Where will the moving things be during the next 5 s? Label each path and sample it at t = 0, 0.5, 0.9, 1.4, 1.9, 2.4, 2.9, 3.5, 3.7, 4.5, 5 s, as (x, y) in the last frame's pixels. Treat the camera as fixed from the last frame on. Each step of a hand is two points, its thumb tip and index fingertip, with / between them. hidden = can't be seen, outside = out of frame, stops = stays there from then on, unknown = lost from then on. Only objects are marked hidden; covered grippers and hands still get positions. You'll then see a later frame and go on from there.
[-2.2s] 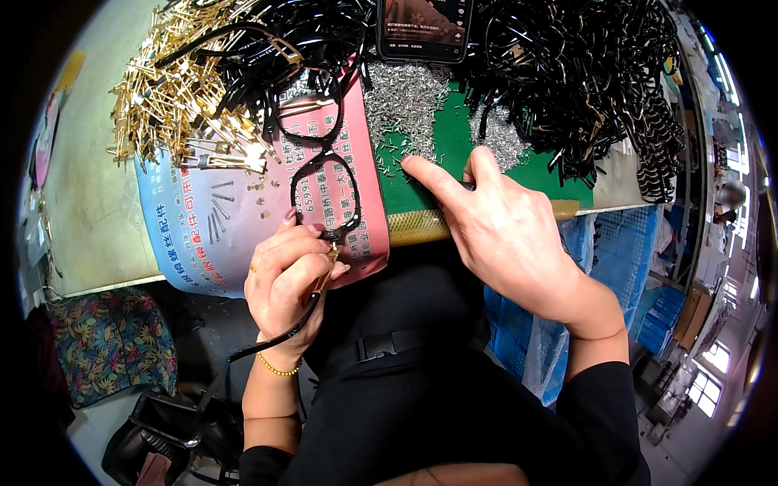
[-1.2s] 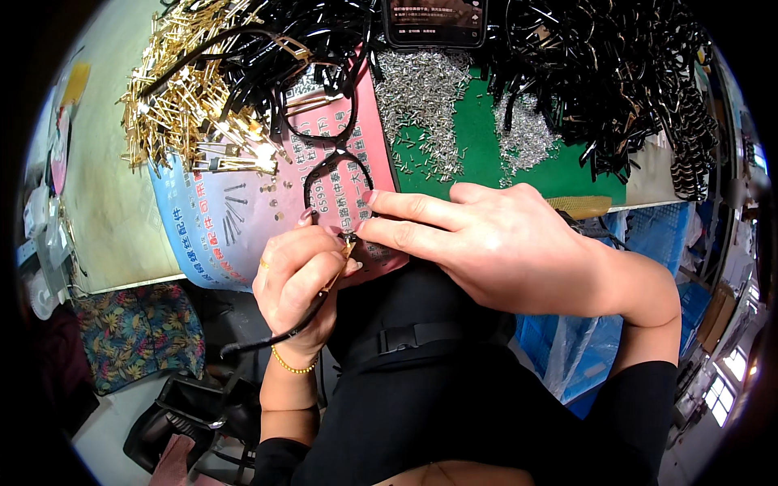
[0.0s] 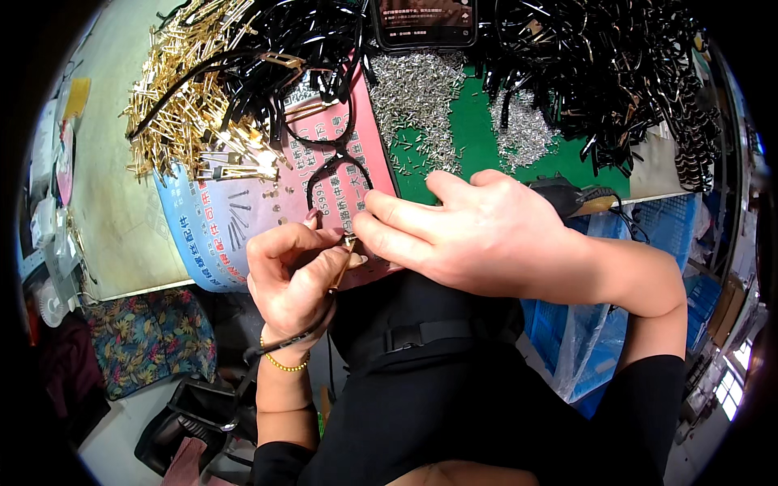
black eyeglasses with gold-trimmed arms: (338, 151) (146, 292) (134, 284) (124, 276) stops
corded electric screwdriver: (550, 196) (608, 177) (599, 156) (634, 214) (599, 234) (577, 241) (585, 243) (567, 253) (558, 231) (544, 230) (534, 230)
black temple arm: hidden hidden hidden hidden (608, 209) (601, 224) (596, 222) (557, 262) (478, 214) (436, 135) (454, 129)
gold hinge piece: hidden hidden hidden hidden hidden (451, 241) (487, 236) hidden hidden (422, 211) (428, 193)
left hand: (343, 252)/(341, 251) (123, 291)/(126, 266) (117, 189)/(109, 194) (212, 92)/(194, 102) (195, 214)/(202, 206) (427, 261)/(422, 236) (464, 244)/(471, 233) (491, 267)/(492, 258) (459, 245)/(461, 234) (430, 222)/(432, 205) (431, 206)/(437, 192)
right hand: (417, 241)/(393, 217) (592, 173)/(600, 172) (595, 157)/(608, 152) (622, 166)/(615, 148) (569, 220)/(575, 209) (539, 226)/(547, 213) (546, 224)/(552, 217) (513, 267)/(521, 253) (531, 235)/(536, 207) (544, 211)/(514, 181) (511, 233)/(471, 190)

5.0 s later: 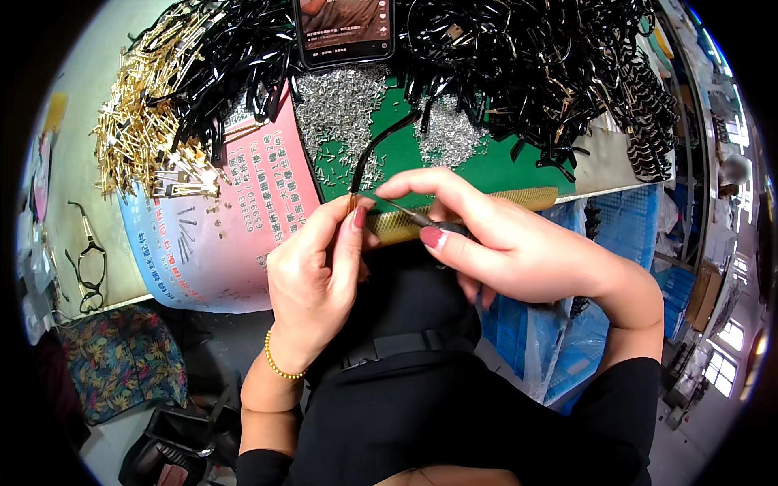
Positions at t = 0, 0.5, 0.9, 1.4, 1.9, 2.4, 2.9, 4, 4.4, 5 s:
corded electric screwdriver: (459, 232) (476, 283) (412, 231) (308, 150) (503, 225) (506, 231) (503, 218) (468, 215) (478, 279) (456, 250)
black temple arm: (376, 141) (403, 157) (140, 236) (209, 220) (288, 275) (409, 342) (372, 305) (396, 249) (401, 241) (245, 202)
gold hinge piece: (353, 204) (369, 208) (173, 242) hidden hidden hidden hidden (348, 265) (349, 261) hidden
black temple arm: hidden hidden hidden (205, 129) (481, 209) (502, 211) (376, 193) (388, 154) (392, 150) (269, 179)
gold hinge piece: hidden hidden hidden hidden hidden (426, 250) (361, 231) (371, 205) (371, 201) hidden
left hand: (356, 217)/(362, 203) (371, 220)/(366, 190) (179, 240)/(158, 215) (180, 204)/(178, 184) (200, 211)/(193, 184) (412, 265)/(420, 247) (362, 250)/(366, 233) (370, 220)/(374, 196) (372, 220)/(372, 192) (324, 234)/(339, 192)
right hand: (434, 236)/(393, 198) (422, 245)/(409, 195) (269, 175)/(259, 151) (236, 176)/(251, 152) (441, 227)/(445, 209) (449, 237)/(454, 219) (475, 225)/(471, 189) (461, 227)/(423, 184) (435, 238)/(399, 191) (438, 267)/(432, 192)

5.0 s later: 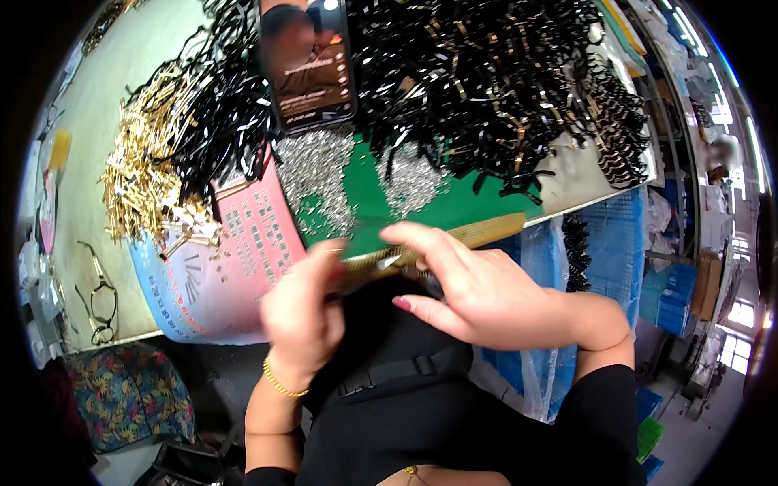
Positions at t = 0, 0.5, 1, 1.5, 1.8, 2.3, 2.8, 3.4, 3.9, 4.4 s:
corded electric screwdriver: (425, 282) (566, 68) (595, 146) (417, 257) (422, 238) (427, 236) (420, 239) (426, 232) (412, 235) (431, 229)
black temple arm: (243, 249) (156, 228) (125, 275) (286, 253) (329, 259) (335, 254) (156, 206) (161, 174) (188, 176) (180, 195)
gold hinge piece: hidden hidden (173, 273) hidden hidden hidden (227, 221) (223, 190) (242, 194) (235, 212)
black temple arm: (262, 229) (195, 255) (220, 226) (253, 193) (314, 207) (324, 202) (273, 192) (216, 183) (235, 189) (234, 198)
black eyeglass frame front: hidden hidden hidden (296, 274) (297, 271) (291, 269) (289, 268) (294, 270) (297, 276) (297, 297)
left hand: (313, 275)/(322, 238) (203, 258)/(200, 234) (182, 280)/(174, 251) (271, 258)/(274, 229) (295, 267)/(307, 243) (300, 256)/(312, 240) (236, 232)/(248, 214) (230, 203)/(228, 178) (244, 206)/(244, 185) (242, 222)/(248, 205)
right hand: (412, 298)/(399, 233) (534, 62)/(548, 62) (503, 137)/(503, 120) (412, 267)/(386, 238) (413, 257)/(363, 222) (420, 258)/(374, 231) (415, 260)/(371, 232) (417, 253)/(375, 219) (416, 251)/(353, 213) (429, 249)/(380, 216)

